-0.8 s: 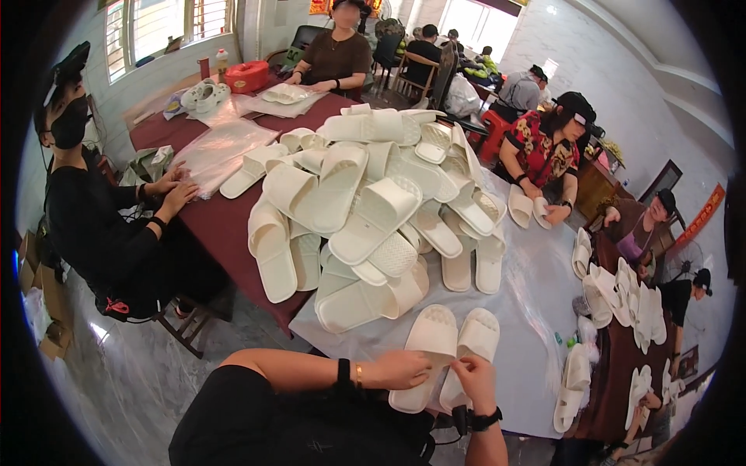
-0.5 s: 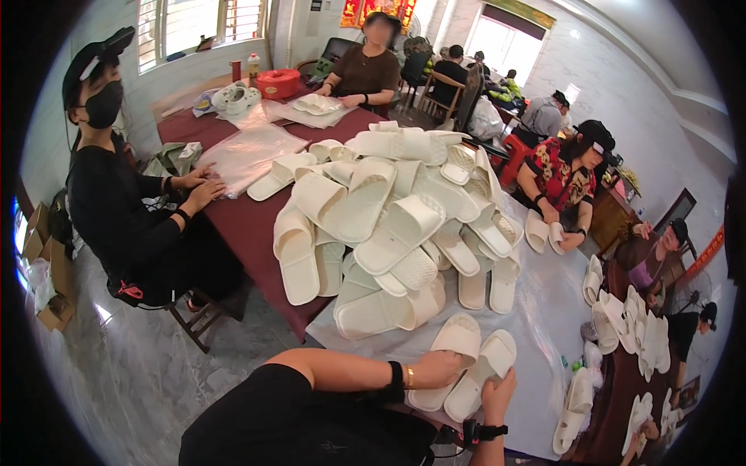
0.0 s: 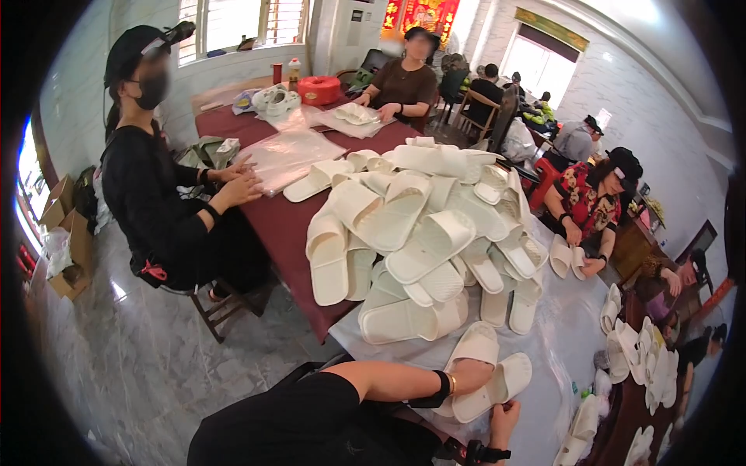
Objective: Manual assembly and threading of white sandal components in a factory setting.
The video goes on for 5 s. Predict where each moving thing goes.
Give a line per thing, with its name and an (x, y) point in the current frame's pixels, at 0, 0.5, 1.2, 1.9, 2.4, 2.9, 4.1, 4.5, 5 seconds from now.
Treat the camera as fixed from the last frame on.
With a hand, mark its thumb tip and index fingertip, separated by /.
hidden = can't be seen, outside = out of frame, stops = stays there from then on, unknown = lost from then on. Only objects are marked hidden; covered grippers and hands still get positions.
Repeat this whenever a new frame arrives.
white slide sandal: (466, 365) (467, 351) (457, 242) hidden hidden hidden hidden hidden hidden
white slide sandal: (493, 387) (484, 384) (474, 289) hidden hidden hidden hidden hidden hidden
white slide sandal: (582, 429) (582, 429) (582, 429) (582, 429) (582, 420) (596, 416) (479, 383) (463, 383) (458, 377)
white slide sandal: (576, 438) (576, 438) (576, 438) (576, 438) (576, 423) (587, 417) (549, 407) (497, 410) (487, 409)
left hand: (486, 379)/(481, 376) (489, 369)/(474, 365) (478, 260)/(463, 256) (402, 196)/(403, 181) (441, 297)/(455, 286) (452, 378)/(470, 366) (473, 363)/(484, 348) (475, 378)/(489, 349) (458, 370)/(474, 350)
right hand: (498, 402)/(504, 402) (492, 394)/(488, 402) (507, 399)/(496, 407) (533, 415)/(528, 417) (570, 437)/(574, 433) (576, 421)/(581, 420) (532, 405)/(521, 415) (503, 407)/(507, 409) (526, 419)/(537, 408)

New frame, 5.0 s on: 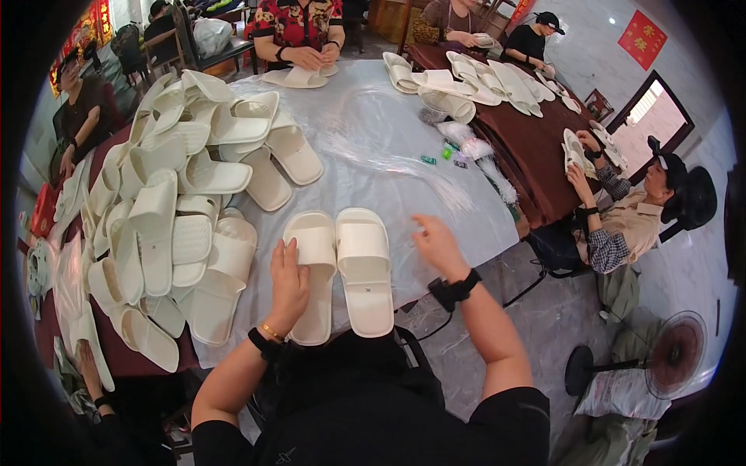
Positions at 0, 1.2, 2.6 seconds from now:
left hand: (304, 270)/(293, 241) (368, 273)/(357, 273) (337, 325)/(332, 338)
right hand: (417, 235)/(414, 216) (364, 258)/(362, 254) (359, 300)/(350, 297)

